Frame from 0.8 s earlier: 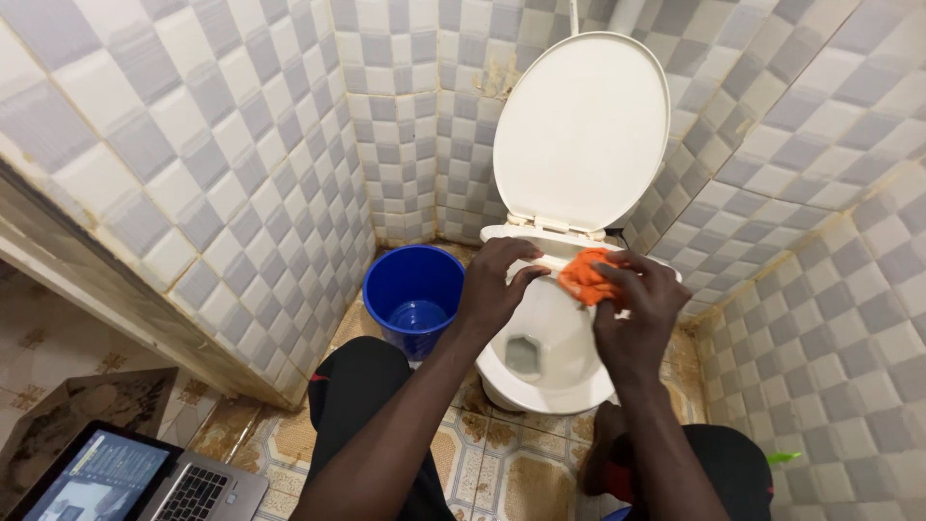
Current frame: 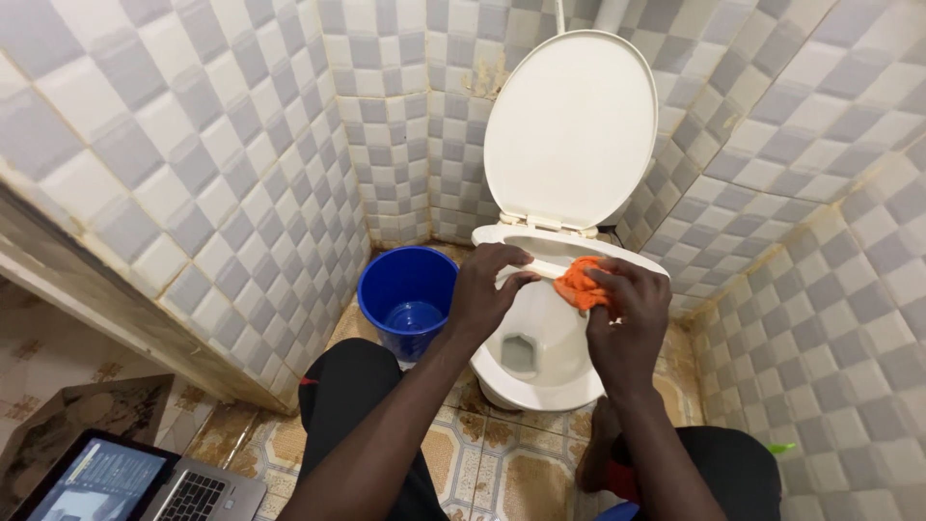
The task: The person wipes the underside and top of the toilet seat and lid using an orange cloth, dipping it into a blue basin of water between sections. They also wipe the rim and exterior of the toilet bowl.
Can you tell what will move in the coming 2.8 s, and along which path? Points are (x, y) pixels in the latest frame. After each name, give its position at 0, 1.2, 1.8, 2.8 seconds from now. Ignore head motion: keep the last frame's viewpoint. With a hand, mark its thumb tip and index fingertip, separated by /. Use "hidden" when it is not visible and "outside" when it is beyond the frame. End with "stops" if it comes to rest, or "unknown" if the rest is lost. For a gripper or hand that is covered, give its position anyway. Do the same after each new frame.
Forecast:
orange cloth: (582, 285) (557, 266) (499, 242) (504, 242)
left hand: (535, 277)/(525, 259) (554, 279)/(548, 252) (484, 248)/(475, 234) (500, 244)/(491, 236)
right hand: (607, 306)/(595, 274) (551, 283)/(582, 224) (559, 298)/(558, 251) (551, 281)/(552, 260)

